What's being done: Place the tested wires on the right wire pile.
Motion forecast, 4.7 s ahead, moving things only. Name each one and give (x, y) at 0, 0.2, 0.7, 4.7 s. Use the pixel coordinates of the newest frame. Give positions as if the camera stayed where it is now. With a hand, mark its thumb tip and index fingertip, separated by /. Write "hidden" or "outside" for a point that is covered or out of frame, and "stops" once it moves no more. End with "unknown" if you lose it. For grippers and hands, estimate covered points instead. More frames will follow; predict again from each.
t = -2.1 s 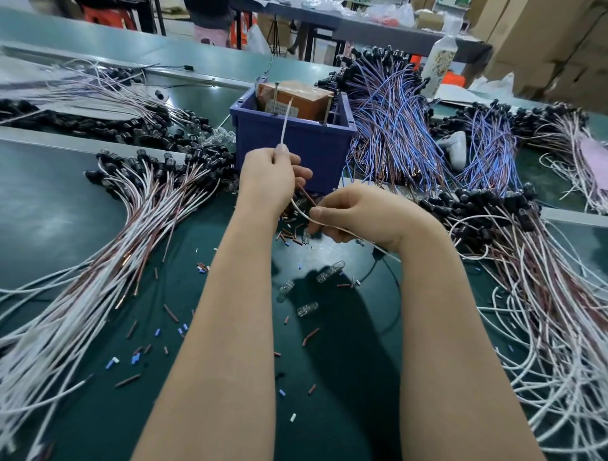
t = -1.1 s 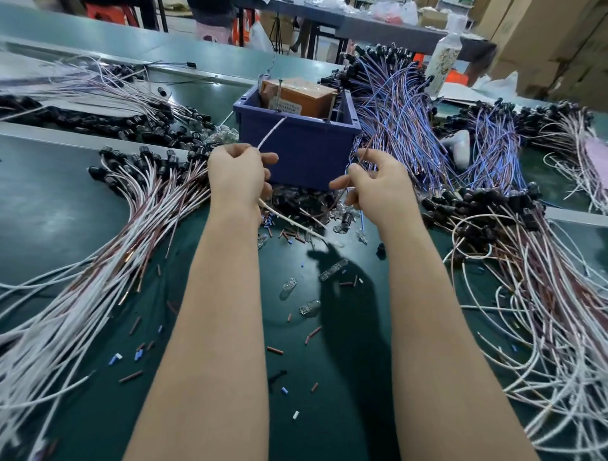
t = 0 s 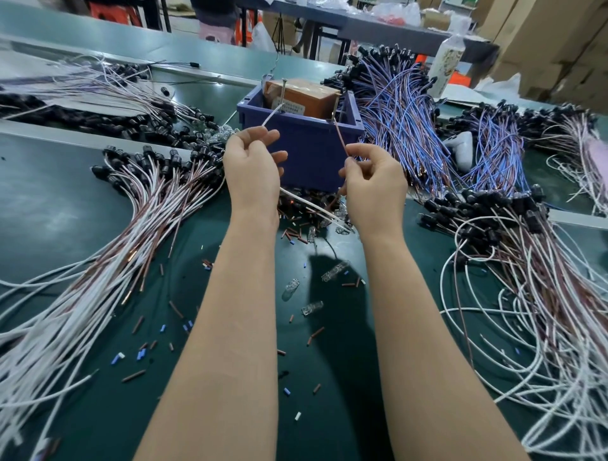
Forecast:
white and brown wire pair with bulb socket: (312, 206) (313, 207) (305, 239) hidden
left hand: (255, 152)/(264, 131) (252, 152)/(261, 130) (263, 149)/(276, 150) (214, 20)/(231, 36)
right hand: (351, 161)/(343, 149) (352, 158)/(345, 146) (301, 218)/(319, 224) (270, 123)/(275, 134)

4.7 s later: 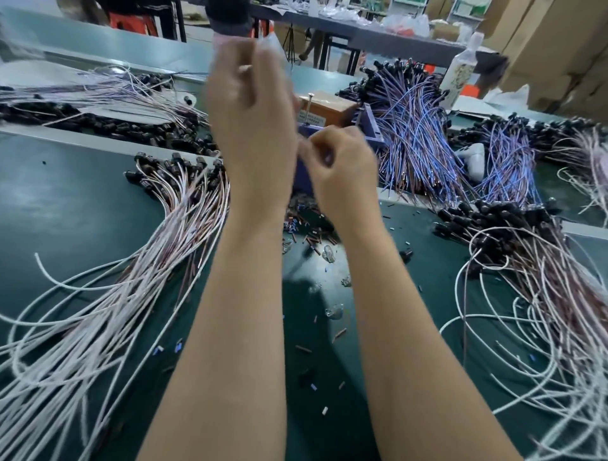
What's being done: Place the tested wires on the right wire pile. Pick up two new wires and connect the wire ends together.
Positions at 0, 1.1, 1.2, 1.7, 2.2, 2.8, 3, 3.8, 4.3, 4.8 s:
white and brown wire pair with bulb socket: (300, 136) (333, 224) (330, 221) (349, 240) (337, 225) (330, 241) (331, 243) (332, 236) (394, 217) (487, 145)
left hand: (263, 50)/(279, 65) (338, 151)/(344, 158) (337, 154)/(343, 162) (369, 221)/(367, 227) (296, 158)/(294, 147) (318, 155)/(297, 134) (323, 156)/(301, 137) (339, 162)/(333, 171) (379, 208)/(375, 233) (472, 118)/(468, 120)
right hand: (299, 138)/(302, 148) (327, 193)/(327, 205) (331, 194)/(325, 206) (394, 158)/(381, 173) (374, 196)/(361, 171) (358, 212)/(344, 185) (355, 213)/(341, 187) (373, 201)/(357, 193) (429, 200)/(425, 201) (500, 148)/(481, 180)

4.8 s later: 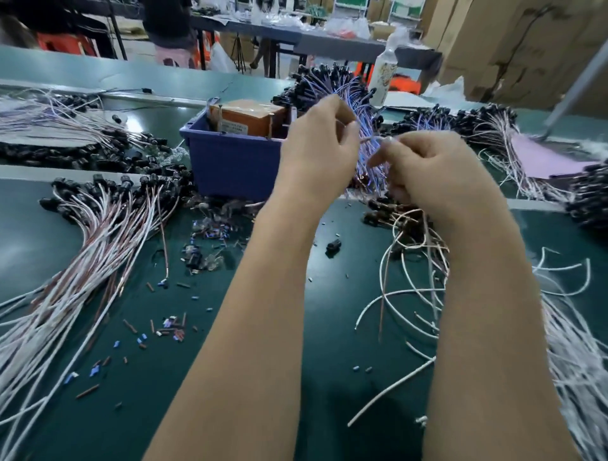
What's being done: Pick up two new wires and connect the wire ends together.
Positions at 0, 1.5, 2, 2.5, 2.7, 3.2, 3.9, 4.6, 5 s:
white and brown wire pair with bulb socket: (369, 139) (457, 216) hidden hidden hidden hidden hidden hidden hidden
white and brown wire pair with bulb socket: hidden hidden hidden hidden (220, 161) (302, 221) (272, 201) (263, 185) (228, 237)
left hand: (352, 115)/(353, 118) (436, 206)/(434, 218) (187, 132)/(197, 124) (130, 142)/(136, 127) (186, 113)/(193, 122) (295, 197)/(284, 212) (270, 135)/(278, 144) (213, 129)/(240, 142) (213, 122)/(236, 126)
right hand: (379, 140)/(364, 170) (470, 219)/(462, 215) unknown

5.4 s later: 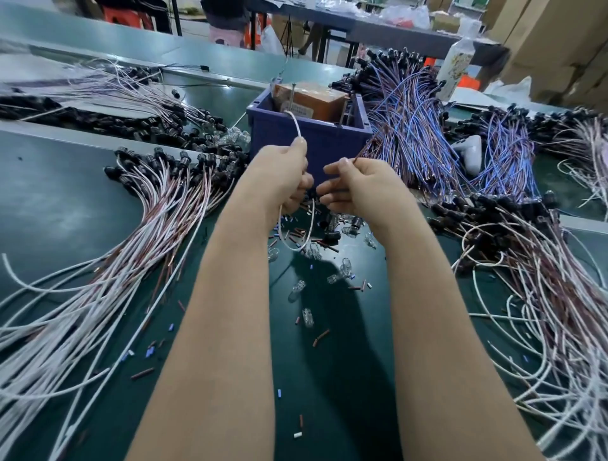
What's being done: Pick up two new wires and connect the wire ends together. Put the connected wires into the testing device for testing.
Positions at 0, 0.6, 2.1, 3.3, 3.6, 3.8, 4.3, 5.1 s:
white and brown wire pair with bulb socket: (295, 247) (297, 242) (297, 261) (301, 261) (301, 262) (301, 263) (301, 271) (459, 87)
left hand: (303, 142)/(304, 166) (326, 186)/(325, 216) (285, 146)/(292, 144) (286, 142)/(293, 131) (288, 143)/(296, 130) (289, 143)/(298, 130) (297, 195)/(304, 191) (447, 9)/(460, 20)
right hand: (341, 162)/(323, 173) (329, 168)/(314, 186) (356, 169)/(341, 160) (346, 164)/(340, 147) (345, 166)/(341, 144) (347, 165)/(339, 147) (304, 216)/(314, 216) (464, 100)/(447, 105)

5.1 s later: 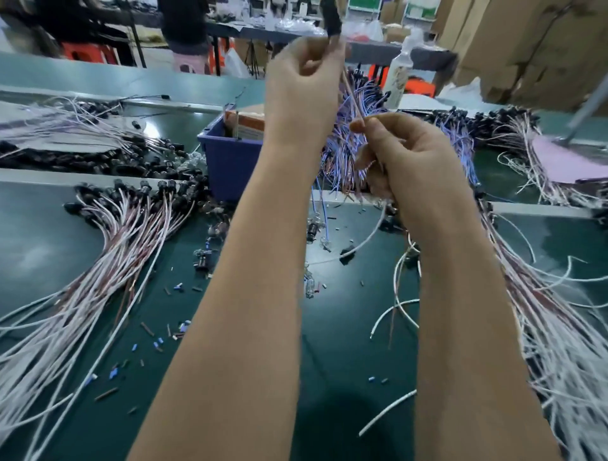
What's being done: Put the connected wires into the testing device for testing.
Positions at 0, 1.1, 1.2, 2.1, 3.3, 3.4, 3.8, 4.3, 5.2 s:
white and brown wire pair with bulb socket: (359, 112) (431, 219) hidden hidden hidden hidden hidden hidden hidden
white and brown wire pair with bulb socket: hidden hidden hidden hidden (275, 243) (277, 239) (281, 246) (278, 282) (275, 284)
left hand: (339, 51)/(348, 60) (419, 182)/(433, 178) (363, 163)/(372, 156) (94, 159)/(92, 150) (276, 185)/(280, 186) (280, 188)/(286, 191) (296, 225)/(296, 229) (235, 175)/(241, 174) (257, 175)/(238, 153)
right hand: (365, 122)/(351, 128) (437, 202)/(438, 204) (377, 195)/(378, 199) (180, 210)/(169, 218) (265, 209)/(267, 224) (276, 202)/(275, 200) (308, 164)/(301, 164) (307, 206)/(302, 221) (308, 206)/(299, 207)

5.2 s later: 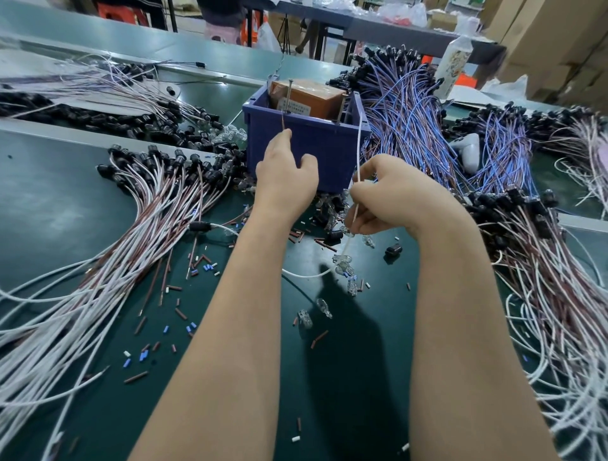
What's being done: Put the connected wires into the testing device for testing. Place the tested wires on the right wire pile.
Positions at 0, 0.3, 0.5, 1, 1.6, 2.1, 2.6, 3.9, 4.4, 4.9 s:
white and brown wire pair with bulb socket: (313, 276) (314, 275) (314, 276) (319, 257) (348, 256) (347, 149) outside hidden hidden hidden
left hand: (307, 154)/(287, 128) (308, 151)/(290, 125) (308, 149)/(291, 124) (307, 150)/(326, 163) (285, 118)/(299, 119) (340, 114)/(344, 150) (585, 87)/outside (241, 91)/(242, 87) (229, 98)/(231, 87) (292, 21)/(294, 45)
right hand: (361, 194)/(351, 195) (353, 190)/(337, 182) (352, 189)/(334, 177) (370, 148)/(373, 133) (248, 230)/(262, 240) (349, 146)/(342, 150) outside unknown

